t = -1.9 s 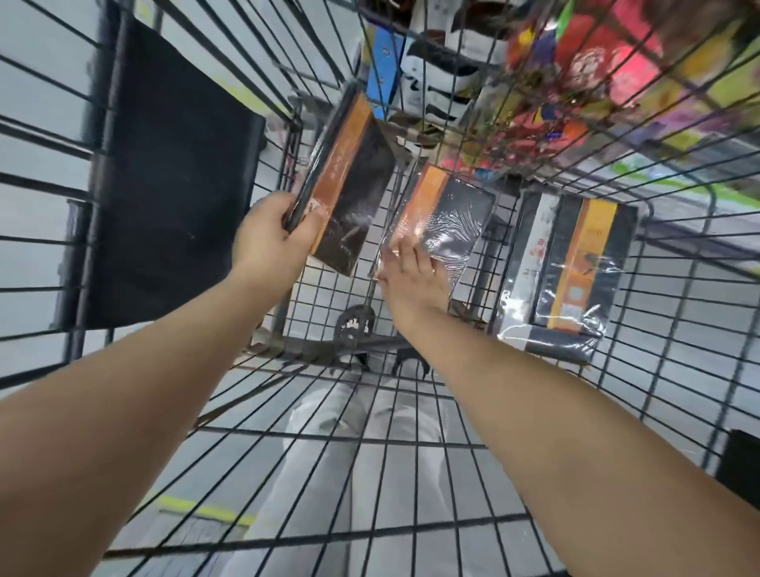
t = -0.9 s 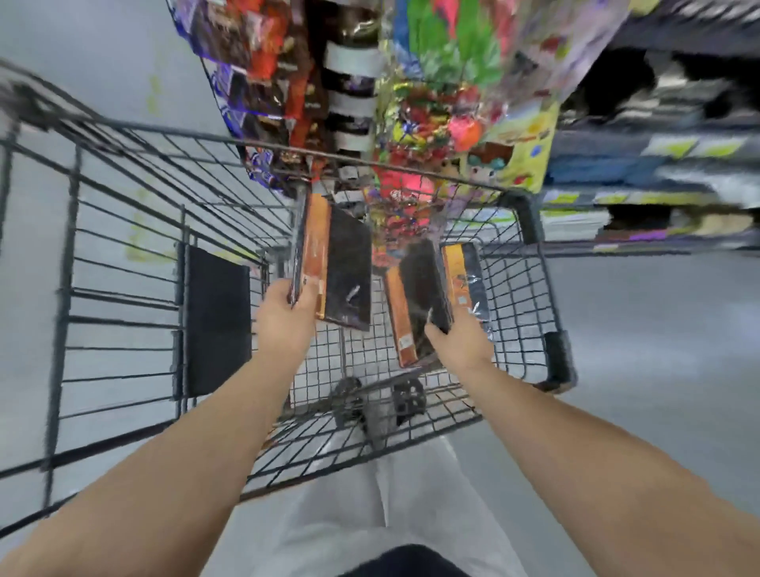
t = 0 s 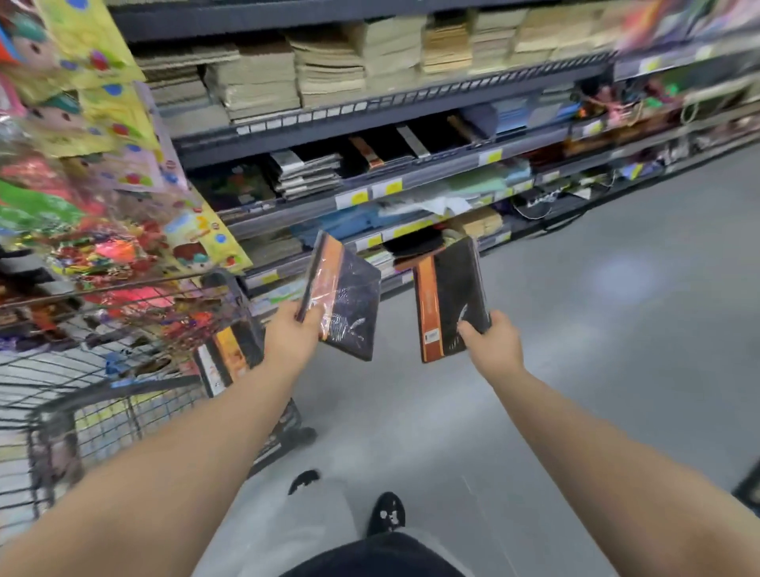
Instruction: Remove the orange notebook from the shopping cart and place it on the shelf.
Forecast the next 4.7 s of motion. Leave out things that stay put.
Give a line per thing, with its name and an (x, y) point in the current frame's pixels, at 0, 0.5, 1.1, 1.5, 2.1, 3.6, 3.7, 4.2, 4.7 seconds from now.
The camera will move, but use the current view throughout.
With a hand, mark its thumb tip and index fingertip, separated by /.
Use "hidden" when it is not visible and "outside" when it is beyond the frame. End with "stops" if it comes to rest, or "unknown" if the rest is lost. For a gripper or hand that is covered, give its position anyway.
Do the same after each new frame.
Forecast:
black notebook with dark orange band: (342, 296) (399, 227) (382, 193) (383, 188) (388, 186) (387, 149) stops
black notebook with dark orange band: (451, 299) (466, 206) (406, 150) (394, 154) (391, 147) hidden hidden hidden hidden
left hand: (318, 304)/(315, 319) (372, 232)/(374, 240) (359, 209)/(363, 218) (359, 210)/(364, 214) (363, 210)/(367, 212) (381, 199)/(356, 175) (381, 198)/(356, 175) (370, 230)/(353, 208) (324, 271)/(289, 245)
right hand: (461, 322)/(471, 329) (478, 221)/(481, 224) (418, 162)/(423, 165) (402, 174)/(401, 180) (394, 158)/(396, 167) (396, 156)/(399, 164) (394, 154)/(396, 165) (399, 201)/(393, 192) (380, 250)/(353, 214)

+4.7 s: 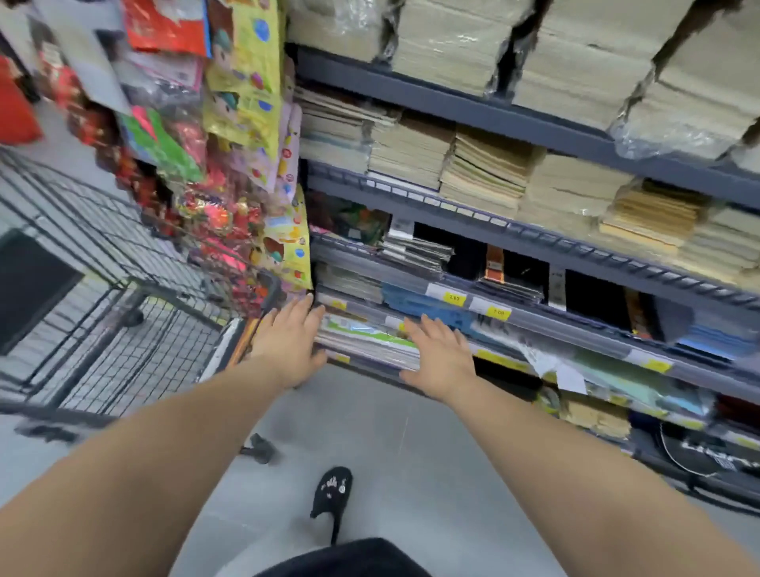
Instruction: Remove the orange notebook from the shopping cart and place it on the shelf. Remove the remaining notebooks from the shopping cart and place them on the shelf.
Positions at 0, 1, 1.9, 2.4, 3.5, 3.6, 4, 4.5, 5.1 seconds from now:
small black notebook with yellow-orange band: (247, 339) (247, 339) (247, 339) (246, 349) (153, 336) (149, 327) (129, 296) (252, 297) (399, 362)
black notebook with white band: hidden (232, 356) (232, 356) (232, 356) (231, 351) (222, 344) (186, 333) (297, 372) (479, 453)
left hand: (328, 348)/(322, 301) outside/(11, 383) (161, 351)/(170, 333) (231, 377)/(211, 370) (129, 340)/(128, 340) (117, 340)/(119, 333) (87, 306)/(95, 293) (211, 294)/(219, 294) (380, 364)/(375, 366)
right hand: (399, 370)/(406, 316) (125, 428)/(138, 377) (192, 364)/(214, 342) (214, 380)/(241, 369) (198, 366)/(223, 384) (195, 357)/(213, 371) (152, 336)/(181, 356) (263, 405)/(270, 421) (472, 486)/(476, 495)

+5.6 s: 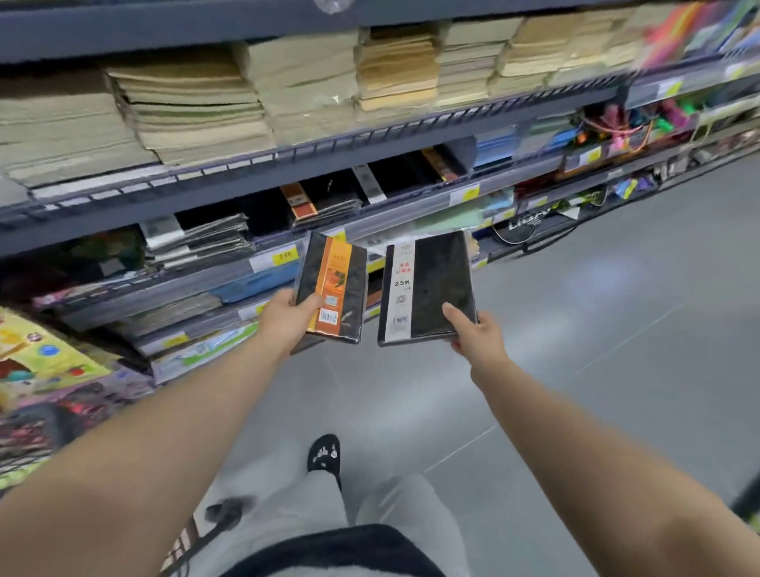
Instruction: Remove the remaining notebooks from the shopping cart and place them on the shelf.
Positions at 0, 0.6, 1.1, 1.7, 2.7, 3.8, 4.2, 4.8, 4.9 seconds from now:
small black notebook with yellow-orange band: (331, 287) (363, 247) (376, 246) (387, 241) (464, 176) (453, 159) (453, 159) hidden hidden
black notebook with white band: (427, 288) (413, 195) (408, 194) (390, 179) stops
left hand: (324, 293)/(317, 299) (354, 262)/(349, 261) (371, 259)/(361, 265) (381, 253)/(376, 257) (437, 225)/(416, 207) (435, 232)/(407, 210) (405, 292)/(374, 260) outside outside
right hand: (445, 306)/(452, 313) (435, 202)/(443, 211) (424, 216)/(422, 224) (409, 198)/(412, 210) (479, 188)/(480, 195) (453, 186)/(463, 193) (432, 269)/(416, 238) (345, 486)/(284, 447) (311, 529)/(239, 503)

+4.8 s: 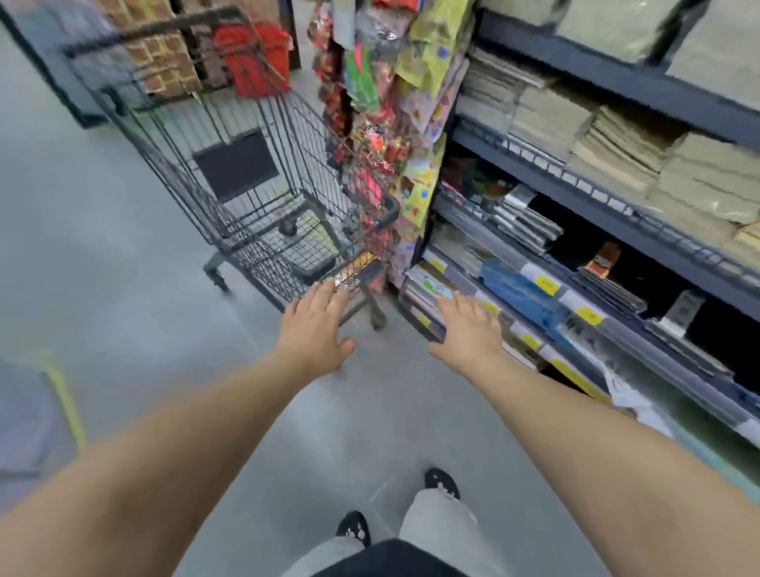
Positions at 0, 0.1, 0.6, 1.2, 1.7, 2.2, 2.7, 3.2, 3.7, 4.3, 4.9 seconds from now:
small black notebook with yellow-orange band: (357, 270) (357, 270) (357, 270) (357, 270) (357, 270) (357, 264) (324, 233) (308, 227) (314, 178) (398, 196) (488, 304)
small black notebook with yellow-orange band: hidden hidden hidden hidden hidden hidden (346, 237) (341, 246) (312, 171) (380, 199) (539, 371)
left hand: (355, 335)/(344, 280) (330, 325)/(319, 274) (297, 239)/(289, 204) (283, 218)/(294, 199) (303, 251)/(306, 251) (341, 281)/(336, 274) (314, 231)/(310, 232) (299, 226)/(296, 226) (300, 166)/(299, 173) (382, 182)/(378, 187) (480, 287)/(465, 292)
right hand: (429, 343)/(440, 292) (399, 329)/(405, 278) (354, 247)/(350, 213) (338, 219)/(357, 201) (318, 252)/(340, 250) (340, 264)/(359, 267) (332, 265)/(353, 279) (331, 274)/(344, 289) (313, 212)/(318, 217) (385, 255)/(389, 260) (517, 404)/(523, 418)

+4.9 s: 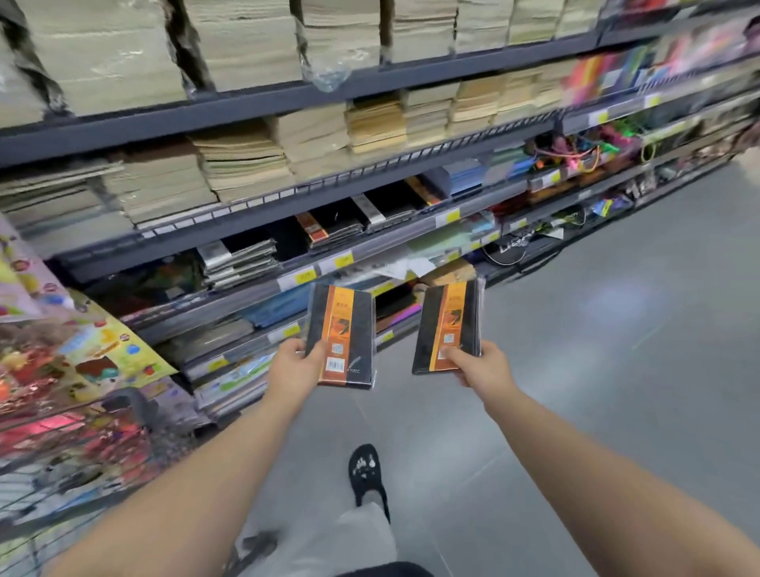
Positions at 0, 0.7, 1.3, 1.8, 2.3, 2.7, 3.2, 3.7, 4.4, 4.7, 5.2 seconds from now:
small black notebook with yellow-orange band: (342, 335) (391, 243) (420, 232) (422, 233) (445, 224) (466, 192) (445, 183) (446, 179) (446, 179) (440, 182) (436, 185)
small black notebook with yellow-orange band: (449, 325) (460, 205) (454, 172) (451, 171) (452, 169) (452, 169) hidden hidden hidden hidden hidden
left hand: (329, 337)/(321, 353) (385, 247)/(364, 242) (413, 243)/(399, 249) (415, 243)/(403, 256) (436, 238)/(431, 248) (448, 209)/(448, 215) (437, 211)/(424, 205) (451, 230)/(441, 203) (442, 216)/(421, 200) stops
right hand: (444, 350)/(450, 349) (458, 235)/(462, 238) (443, 192)/(450, 195) (442, 195)/(441, 199) (449, 222)/(449, 232) (473, 211)/(468, 217) (448, 193)/(447, 198) (464, 220)/(454, 196) (460, 211)/(453, 192) stops

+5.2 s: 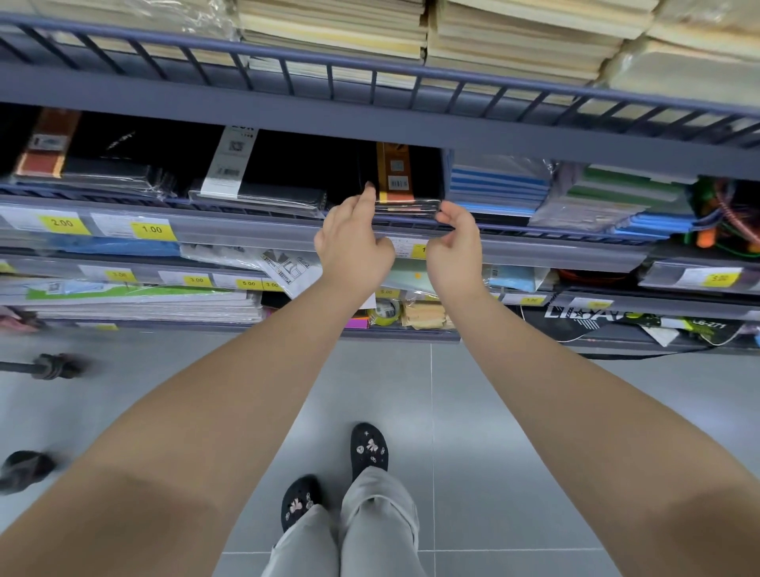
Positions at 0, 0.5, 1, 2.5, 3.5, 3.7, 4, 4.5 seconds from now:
black notebook with white band: (266, 169) (266, 169) (266, 169) (259, 168) (251, 167) stops
left hand: (376, 234)/(364, 178) (374, 258)/(378, 194) (341, 275)/(348, 210) (251, 230)/(207, 173) (94, 251)/(58, 166) (85, 229)/(66, 162) (80, 183)/(51, 150) (82, 170)/(51, 135)
right hand: (435, 246)/(440, 206) (427, 265)/(420, 201) (403, 264)/(403, 198) (296, 218)/(333, 182) (147, 257)/(139, 182) (144, 244)/(151, 186) (148, 198)/(179, 160) (162, 179)/(186, 158)

